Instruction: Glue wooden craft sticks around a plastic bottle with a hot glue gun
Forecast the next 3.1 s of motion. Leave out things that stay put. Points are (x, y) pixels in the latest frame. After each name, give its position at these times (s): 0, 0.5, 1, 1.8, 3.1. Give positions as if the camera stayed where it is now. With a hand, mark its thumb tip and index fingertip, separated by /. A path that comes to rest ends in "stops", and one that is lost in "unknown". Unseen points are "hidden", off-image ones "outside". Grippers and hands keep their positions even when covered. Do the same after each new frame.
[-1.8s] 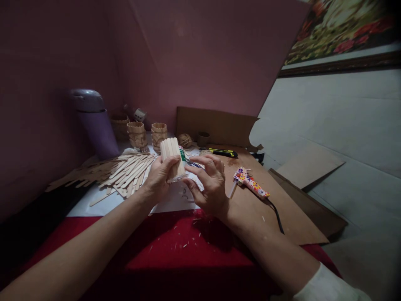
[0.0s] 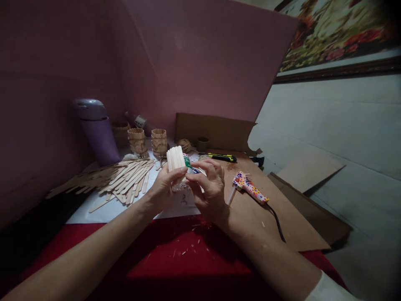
cut plastic bottle covered with craft sticks: (178, 166) (178, 166) (170, 169) (172, 171) (173, 170)
left hand: (190, 168)/(185, 162) (191, 167)/(183, 159) (177, 172)/(167, 158) (183, 175)/(171, 159) (183, 175)/(174, 162)
right hand: (190, 178)/(186, 179) (189, 177)/(186, 179) (204, 165)/(200, 165) (195, 169)/(189, 169) (188, 174)/(185, 163)

